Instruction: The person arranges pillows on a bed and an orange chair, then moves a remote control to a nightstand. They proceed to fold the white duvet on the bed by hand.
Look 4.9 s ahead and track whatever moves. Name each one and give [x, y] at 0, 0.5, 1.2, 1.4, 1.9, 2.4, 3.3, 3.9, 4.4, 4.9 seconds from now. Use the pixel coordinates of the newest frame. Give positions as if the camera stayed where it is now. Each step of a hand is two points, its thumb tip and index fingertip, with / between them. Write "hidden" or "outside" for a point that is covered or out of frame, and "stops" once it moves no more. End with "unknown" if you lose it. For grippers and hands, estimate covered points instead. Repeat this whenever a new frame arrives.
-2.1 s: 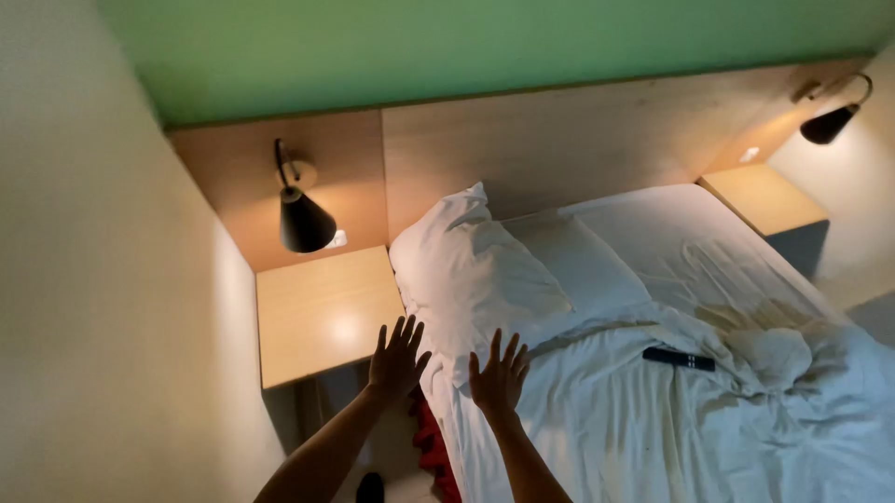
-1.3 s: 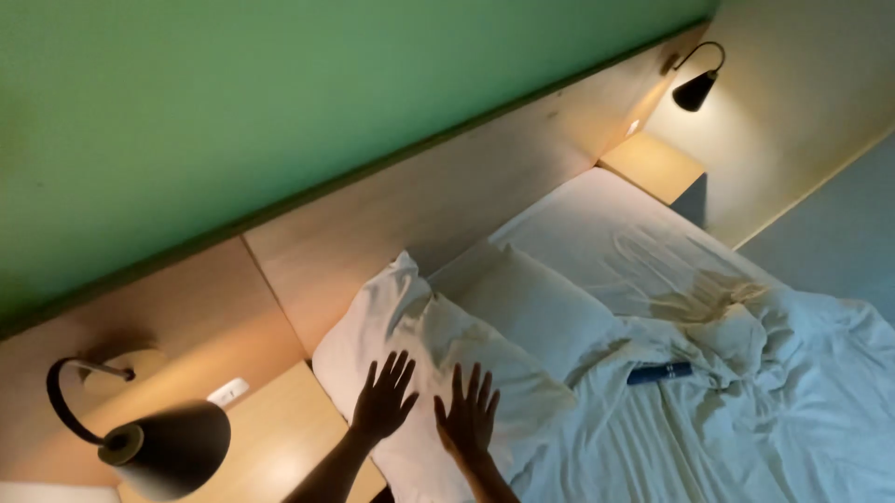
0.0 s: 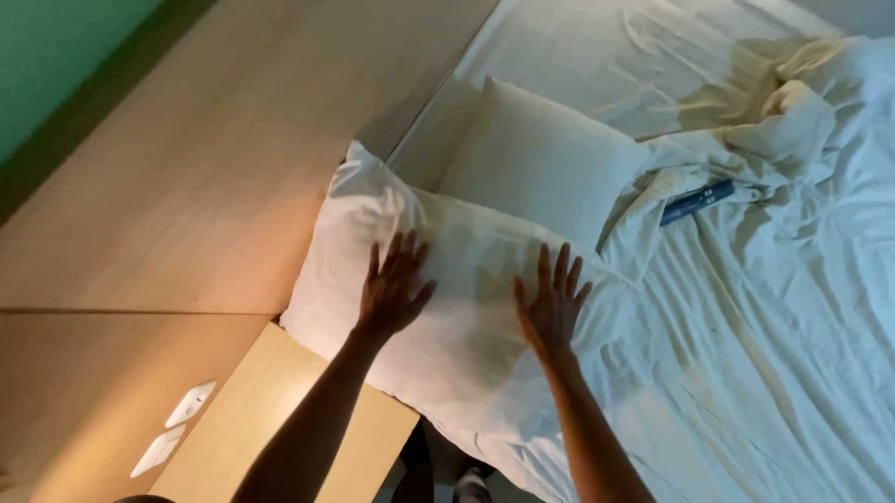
wrinkled white pillow: [450, 305] [450, 305] [438, 332] [430, 351] [458, 411] [486, 488] outside outside outside outside
left hand: [433, 283]/[425, 242] [428, 318]/[417, 260] [422, 314]/[424, 283] [418, 330]/[416, 300] [436, 397]/[432, 370] [484, 488]/[483, 458] outside outside outside outside
right hand: [515, 281]/[546, 246] [459, 319]/[493, 277] [483, 319]/[488, 296] [483, 334]/[485, 309] [513, 382]/[510, 354] [561, 471]/[562, 439] outside outside outside outside

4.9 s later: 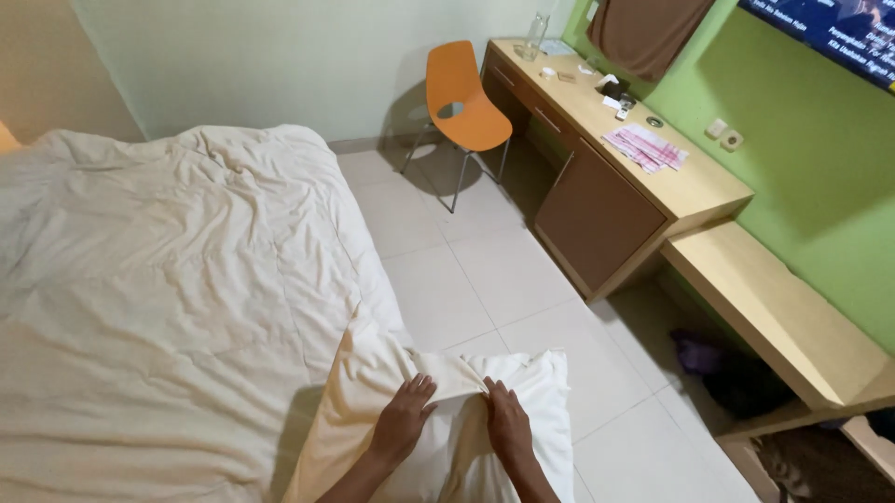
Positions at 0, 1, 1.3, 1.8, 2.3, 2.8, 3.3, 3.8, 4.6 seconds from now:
wrinkled white pillow: [445, 426] [492, 257] [491, 246] [487, 204] [492, 165] [484, 137] [477, 100] [468, 84] [413, 104]
left hand: [435, 404]/[433, 383] [477, 243]/[471, 232] [478, 233]/[471, 223] [475, 193]/[469, 185] [477, 165]/[468, 162] [471, 144]/[462, 143] [467, 108]/[459, 107] [463, 94]/[456, 92] [414, 121]/[405, 116]
right hand: [490, 397]/[486, 378] [512, 236]/[508, 225] [514, 227]/[509, 215] [506, 187]/[500, 178] [499, 154]/[491, 147] [484, 131]/[477, 127] [479, 93]/[473, 89] [474, 81]/[468, 77] [424, 104]/[419, 101]

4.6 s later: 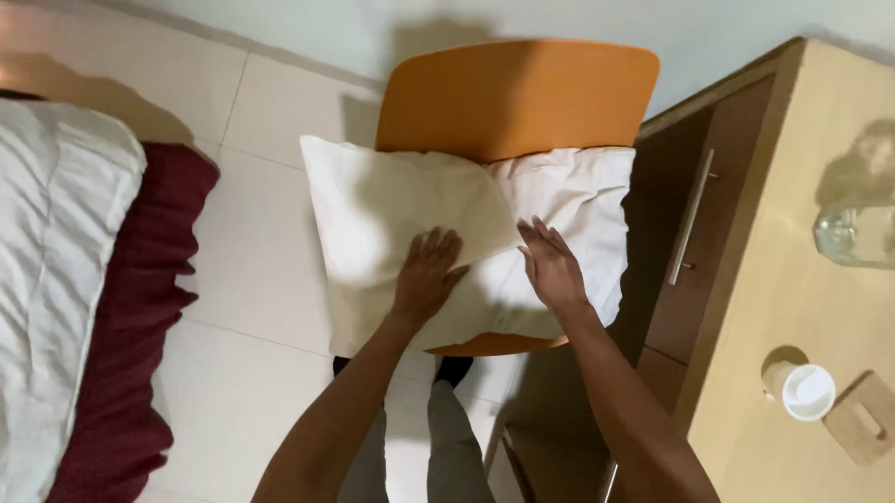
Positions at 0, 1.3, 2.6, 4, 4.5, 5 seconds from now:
wrinkled white pillow: [475, 245] [493, 210] stops
left hand: [464, 269]/[456, 239] [427, 214]/[410, 187] [485, 271]/[478, 238] [445, 284]/[432, 255] [312, 334]/[266, 324] [154, 427]/[55, 453]
right hand: [525, 250]/[524, 230] [562, 221]/[590, 197] [515, 261]/[520, 225] [520, 259]/[528, 219] unknown

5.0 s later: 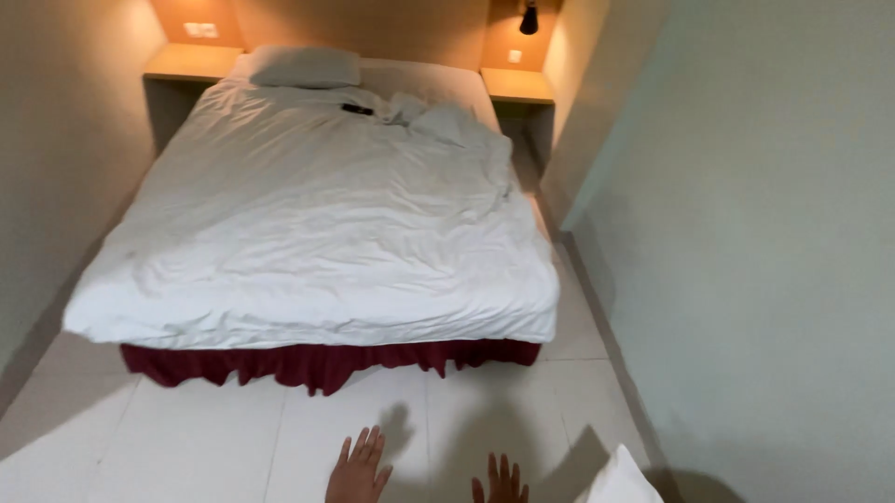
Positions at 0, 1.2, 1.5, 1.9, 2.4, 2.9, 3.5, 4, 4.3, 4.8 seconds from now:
left hand: [392, 470]/[383, 433] [150, 312]/[130, 304] [90, 264]/[70, 258] [60, 208]/[46, 199] [6, 188]/outside [5, 165]/[5, 157] [62, 136]/[66, 131] [97, 96]/[102, 93] [123, 76]/[127, 72] [166, 58]/[169, 53]
right hand: [471, 464]/[489, 441] [194, 287]/[203, 265] [124, 249]/[130, 232] [66, 199]/[70, 190] [24, 168]/[35, 158] [26, 167]/[41, 156] [71, 126]/[91, 122] [113, 99]/[132, 97] [141, 84]/[158, 83] [188, 65]/[203, 62]

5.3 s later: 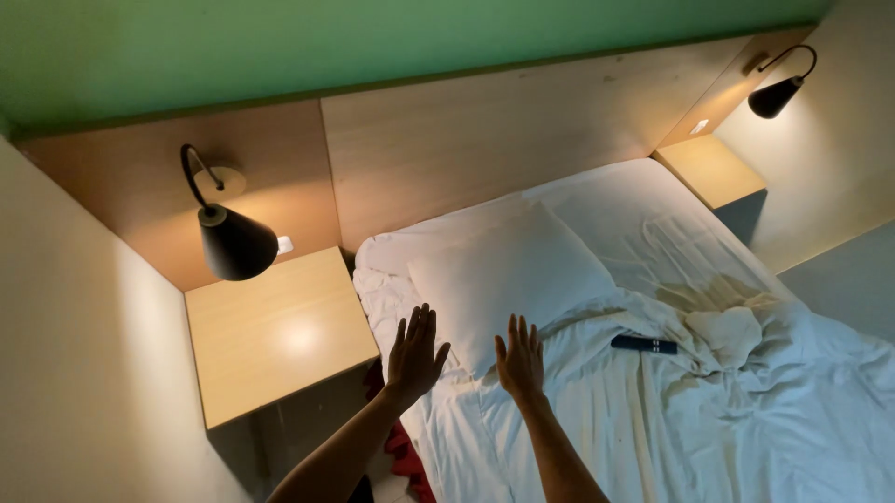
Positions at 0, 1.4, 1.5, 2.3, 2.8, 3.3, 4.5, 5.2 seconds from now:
smooth white pillow: [509, 284] [509, 284] [509, 284] [480, 268] [475, 281] [474, 295] [529, 468] outside
left hand: [447, 344]/[431, 309] [486, 264]/[470, 237] [485, 262]/[470, 238] [477, 258]/[476, 248] [472, 263]/[476, 260] [470, 269]/[474, 267] [558, 444]/[564, 444] outside
right hand: [497, 337]/[515, 314] [488, 243]/[495, 221] [488, 242]/[494, 221] [494, 241]/[496, 238] [496, 258]/[501, 235] [497, 269]/[494, 259] [575, 486]/[581, 482] outside

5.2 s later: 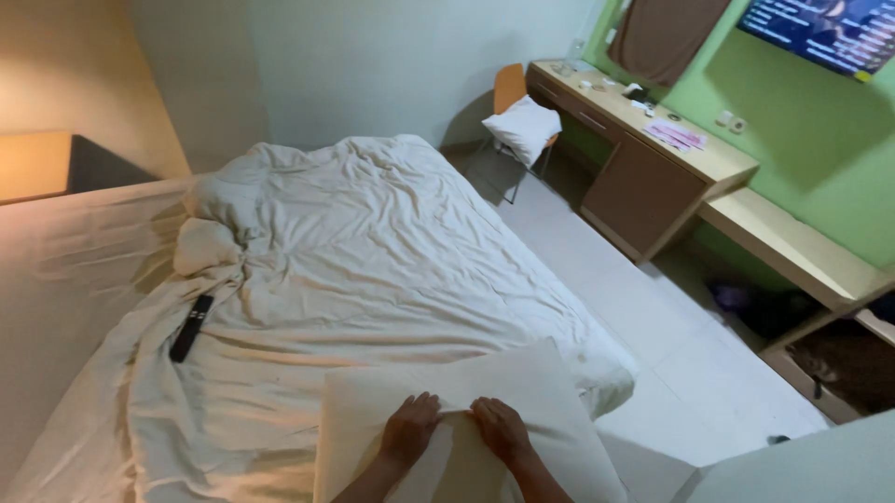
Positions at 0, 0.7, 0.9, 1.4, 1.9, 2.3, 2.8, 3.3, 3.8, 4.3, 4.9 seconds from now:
smooth white pillow: [454, 436] [567, 390] [614, 381] [698, 399] [733, 377] [733, 338] [716, 292] [686, 238] [681, 206] [702, 200] [679, 193]
left hand: [436, 414]/[434, 399] [576, 370]/[575, 367] [620, 360]/[619, 358] [706, 372]/[707, 369] [739, 354]/[739, 349] [739, 319]/[737, 317] [721, 274]/[719, 273] [694, 224]/[692, 223] [680, 193]/[677, 194] [694, 185]/[691, 187] [675, 182]/[672, 184]
right hand: [470, 411]/[473, 409] [597, 374]/[601, 371] [640, 370]/[648, 353] [719, 392]/[720, 385] [751, 370]/[752, 364] [744, 335]/[745, 329] [726, 287]/[726, 284] [696, 235]/[695, 233] [684, 198]/[681, 199] [698, 192]/[693, 195] [675, 188]/[670, 189]

